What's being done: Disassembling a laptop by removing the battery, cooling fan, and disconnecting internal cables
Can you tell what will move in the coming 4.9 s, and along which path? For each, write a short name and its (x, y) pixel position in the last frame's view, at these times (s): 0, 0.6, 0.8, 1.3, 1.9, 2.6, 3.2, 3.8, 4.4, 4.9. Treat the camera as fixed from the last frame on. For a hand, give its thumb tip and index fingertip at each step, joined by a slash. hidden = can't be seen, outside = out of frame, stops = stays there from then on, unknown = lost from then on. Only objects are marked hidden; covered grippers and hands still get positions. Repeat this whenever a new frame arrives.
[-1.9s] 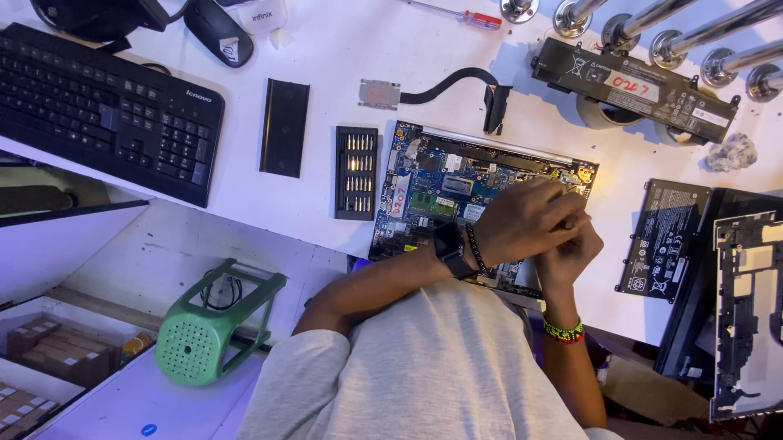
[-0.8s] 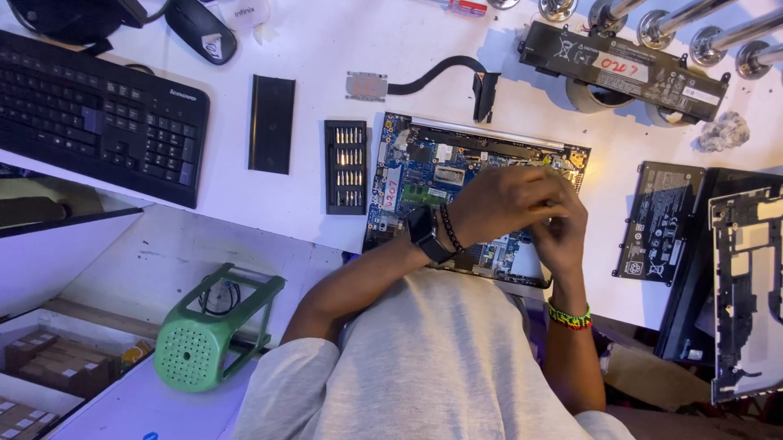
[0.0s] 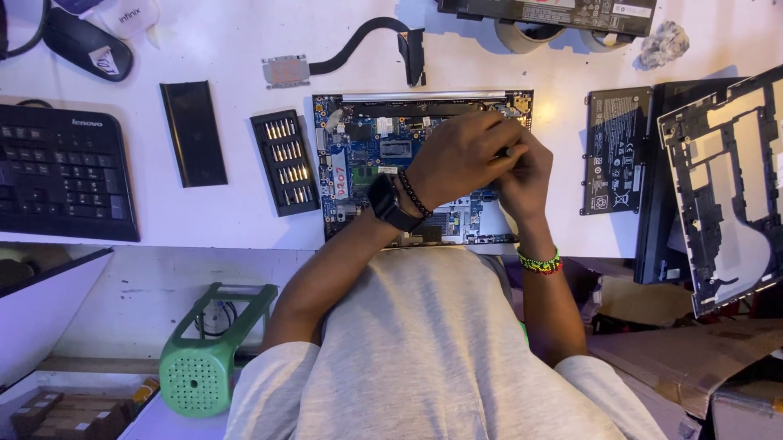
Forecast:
black precision screwdriver: (503, 153) (497, 149) hidden hidden hidden (551, 144) (539, 157) (561, 116) (561, 105) (534, 110)
left hand: (522, 149)/(520, 133) (524, 152)/(519, 128) (521, 162)/(537, 135) (529, 158)/(514, 134) (517, 162)/(507, 141) (491, 144)/(472, 142) (474, 170)/(485, 159) (485, 164)/(487, 166) (484, 156)/(484, 161) (493, 327)/(477, 343)
right hand: (489, 150)/(496, 153) (479, 148)/(495, 144) (493, 153)/(492, 157) (486, 158)/(489, 163) (501, 143)/(498, 143) (530, 142)/(535, 140) (521, 158)/(528, 154) (536, 120)/(543, 116) (541, 103)/(546, 103) (516, 110)/(522, 109)

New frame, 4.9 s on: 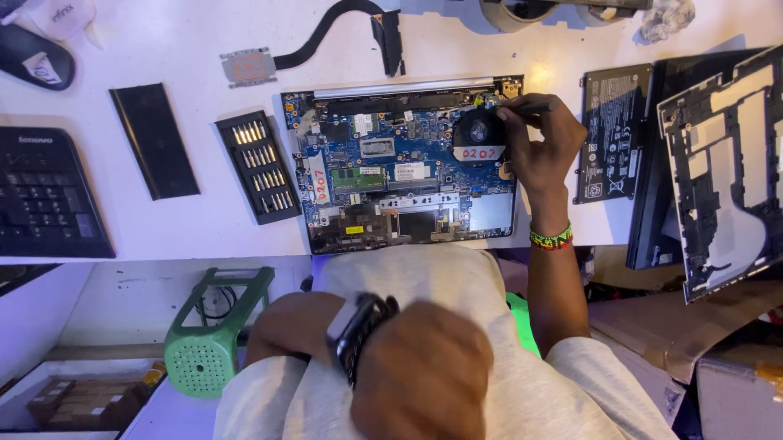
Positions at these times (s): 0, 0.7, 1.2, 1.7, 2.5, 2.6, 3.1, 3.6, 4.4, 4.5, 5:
black precision screwdriver: (524, 108) (537, 124) (541, 122) (528, 124) hidden hidden hidden (553, 102) (536, 108) (555, 103) (498, 109)
left hand: (474, 386)/(459, 390) outside (460, 406)/(455, 429) (525, 418)/(498, 396) (566, 133)/(574, 123) (578, 125)/(579, 108) (546, 126)/(575, 115) (567, 110)/(558, 88) (576, 124)/(565, 80) (557, 107)/(557, 71) (437, 147)/(438, 134)
right hand: (504, 106)/(511, 106) (518, 113)/(516, 123) (513, 114)/(510, 113) (520, 121)/(527, 120) (534, 123)/(535, 127) (530, 122)/(537, 120) (532, 126)/(530, 127) (535, 109)/(536, 111) (533, 112)/(528, 120) (540, 111)/(536, 116) (491, 115)/(499, 103)

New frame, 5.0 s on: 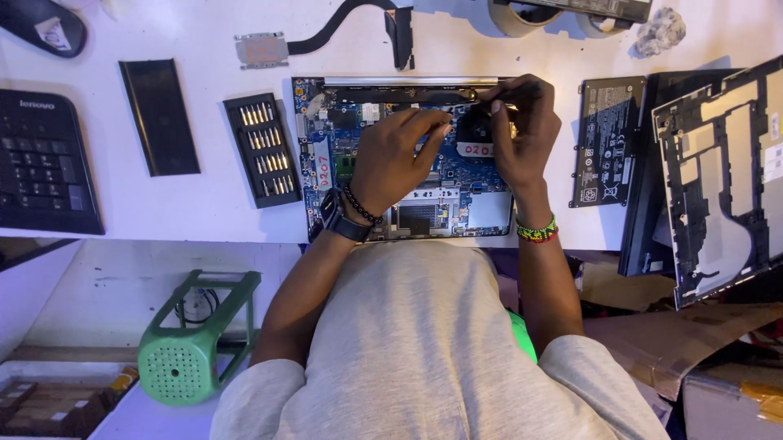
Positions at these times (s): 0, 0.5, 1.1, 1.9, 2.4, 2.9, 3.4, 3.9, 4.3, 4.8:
black precision screwdriver: (508, 93) (501, 96) hidden hidden (511, 97) (498, 107) (501, 103) stops
left hand: (447, 127)/(448, 117) (450, 127)/(455, 115) (518, 113)/(529, 107) (536, 84)/(517, 86) (528, 95)/(507, 87) (523, 101)/(494, 98) (513, 112)/(528, 101) (521, 133)/(547, 96) (537, 115)/(509, 78) (520, 95)/(508, 84)
right hand: (501, 99)/(509, 87) (493, 103)/(500, 93) (509, 131)/(507, 136) (502, 107)/(517, 117) (485, 104)/(500, 108) (478, 119)/(482, 113) (496, 113)/(492, 118) (499, 112)/(503, 116) (494, 107)/(495, 102) (484, 106)/(497, 104)

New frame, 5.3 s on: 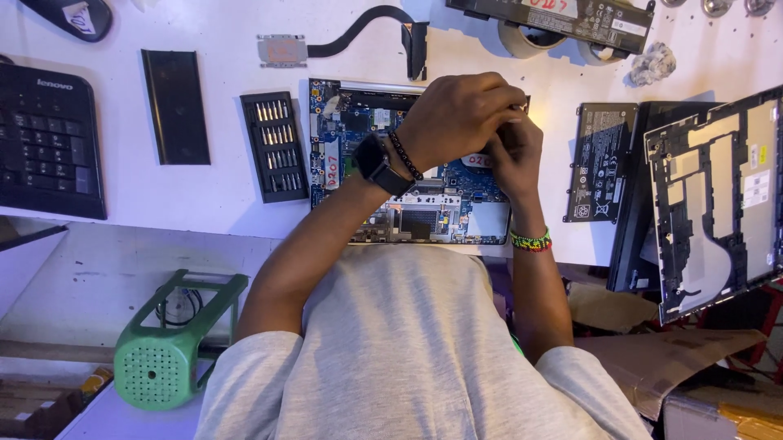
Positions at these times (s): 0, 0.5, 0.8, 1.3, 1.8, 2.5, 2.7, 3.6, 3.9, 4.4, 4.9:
black precision screwdriver: (514, 110) (514, 123) (477, 134) (471, 135) (476, 133) (472, 134) (466, 132) (467, 140) (466, 139) stops
left hand: (510, 114)/(520, 101) (482, 104)/(461, 96) (395, 135)/(396, 128) (369, 158)/(366, 151) (386, 174)/(384, 169) (386, 187)/(384, 162) (389, 190)/(381, 149) (393, 194)/(382, 142) stops
right hand: (487, 125)/(489, 117) (511, 131)/(511, 122) (467, 145)/(470, 125) (471, 143)/(467, 128) (468, 143)/(465, 124) (461, 136)/(460, 125) (461, 137)/(460, 124) (455, 145)/(462, 131) (459, 141)/(464, 128) (467, 140)/(471, 131) (466, 142)/(467, 126)

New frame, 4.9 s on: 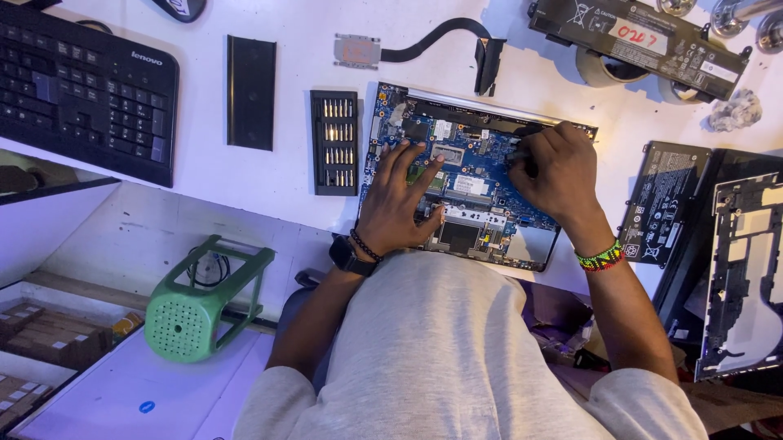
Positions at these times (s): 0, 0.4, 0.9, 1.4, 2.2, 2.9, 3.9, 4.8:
black precision screwdriver: (526, 156) (513, 167) (518, 160) (560, 149) hidden hidden hidden hidden
black laptop cooling fan: (527, 165) (527, 165) (527, 165) (527, 165) (542, 169) (585, 165) (640, 225) (615, 195)
left hand: (441, 206)/(443, 157) (441, 207)/(445, 158) (441, 207)/(445, 158) (441, 204)/(442, 156) (443, 202)/(445, 156) (441, 203)/(443, 156) (439, 206)/(433, 165) (399, 199)/(383, 168)
right hand: (522, 165)/(526, 149) (518, 169)/(528, 163) (517, 174)/(525, 154) (542, 153)/(556, 140) (531, 196)/(550, 141) (567, 195)/(612, 142) (658, 242)/(664, 212) (594, 182)/(646, 186)

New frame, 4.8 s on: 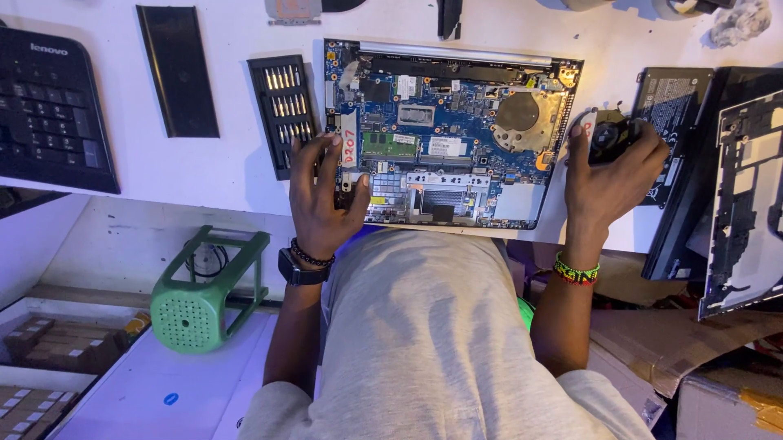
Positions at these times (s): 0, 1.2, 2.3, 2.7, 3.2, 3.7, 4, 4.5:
black precision screwdriver: hidden (580, 172) (580, 129) (588, 128) (590, 128) (590, 130) (596, 129) (597, 129)
left hand: (364, 174)/(339, 143) (450, 153)/(454, 127) (522, 96)/(531, 89) (501, 101)/(543, 93) (502, 91)/(534, 94) (497, 92)/(528, 94) (497, 85)/(534, 85) (515, 97)/(512, 92)
right hand: (581, 126)/(641, 123) (575, 148)/(565, 115) (564, 116)/(568, 102) (568, 113)/(573, 102) (569, 111)/(574, 102) (571, 113)/(577, 104) stops

